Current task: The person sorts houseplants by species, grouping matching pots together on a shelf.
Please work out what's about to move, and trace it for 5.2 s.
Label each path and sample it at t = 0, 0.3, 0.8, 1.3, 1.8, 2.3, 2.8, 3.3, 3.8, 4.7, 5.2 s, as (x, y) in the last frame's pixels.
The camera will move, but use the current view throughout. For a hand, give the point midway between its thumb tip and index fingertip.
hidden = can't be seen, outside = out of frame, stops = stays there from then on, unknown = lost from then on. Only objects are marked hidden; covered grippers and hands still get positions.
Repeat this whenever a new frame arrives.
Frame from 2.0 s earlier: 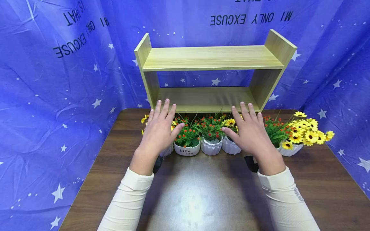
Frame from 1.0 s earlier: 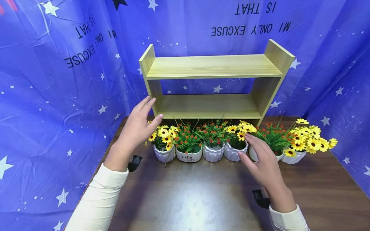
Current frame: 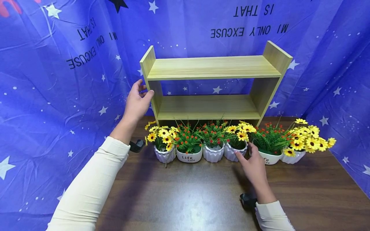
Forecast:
yellow daisies in white ribbed pot: (236, 143) (236, 143) (238, 142) (237, 142) (237, 142) (238, 144) (243, 142) (254, 128) (275, 99) (272, 50) (267, 44)
left hand: (146, 84) (150, 82) (150, 77) (151, 79) (151, 81) stops
right hand: (244, 147) (244, 148) (241, 146) (240, 146) (240, 147) (242, 149) (247, 146) (257, 135) (275, 107) (276, 60) (271, 53)

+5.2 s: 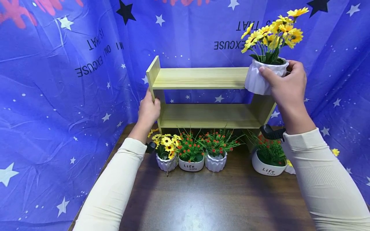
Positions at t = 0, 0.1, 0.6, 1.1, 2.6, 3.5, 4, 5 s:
yellow daisies in white ribbed pot: (269, 56) (268, 56) (263, 53) (260, 50) stops
right hand: (272, 65) (271, 64) (266, 59) (263, 57) (264, 101) (278, 136) (301, 150) (310, 168)

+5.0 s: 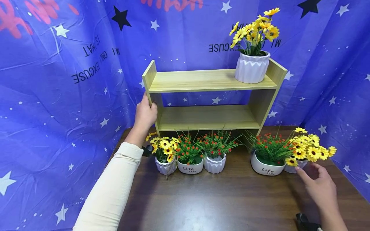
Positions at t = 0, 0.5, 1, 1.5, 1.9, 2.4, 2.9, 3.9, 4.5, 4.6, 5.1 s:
bushy yellow daisies in white ribbed pot: (301, 154) (301, 154) (301, 154) (301, 153) (303, 153) (313, 147) (319, 135) (315, 104) (287, 78) (278, 74) (247, 62)
right hand: (308, 167) (310, 163) (298, 157) (299, 155) (304, 158) (312, 154) (319, 142) (316, 111) (286, 88) (279, 84) (248, 73)

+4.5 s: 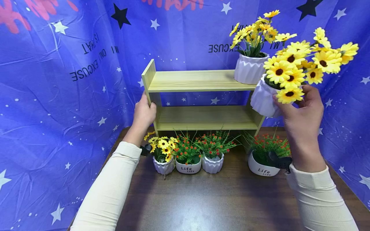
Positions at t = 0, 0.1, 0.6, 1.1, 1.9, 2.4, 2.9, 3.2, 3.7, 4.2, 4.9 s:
bushy yellow daisies in white ribbed pot: (287, 80) (279, 75) (248, 63) (233, 59) (216, 55) stops
right hand: (285, 90) (278, 86) (247, 74) (235, 69) (219, 64) (218, 62) (224, 70) (218, 93) (193, 125) (171, 145) (160, 173)

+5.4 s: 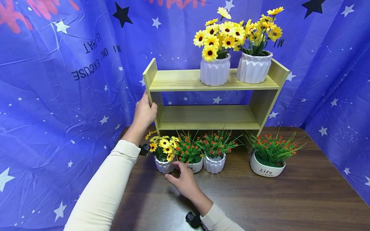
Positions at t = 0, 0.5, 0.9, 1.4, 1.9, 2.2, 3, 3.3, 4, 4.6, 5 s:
yellow daisies in white pot with twine: (164, 155) (164, 155) (164, 154) (164, 154) (164, 154) (163, 156) (167, 158) (173, 156) (186, 141) (200, 98) (198, 78)
right hand: (168, 171) (172, 165) (170, 161) (167, 160) (166, 159) (166, 162) (172, 164) (179, 162) (190, 149) (206, 107) (202, 88)

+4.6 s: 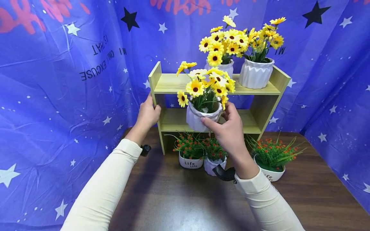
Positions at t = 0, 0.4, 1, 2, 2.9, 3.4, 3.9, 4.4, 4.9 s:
yellow daisies in white pot with twine: (205, 101) (203, 82) (193, 73) (183, 62) (181, 60) stops
right hand: (209, 109) (207, 91) (196, 81) (186, 71) (185, 67) (210, 102) (244, 144) (268, 158) (286, 167)

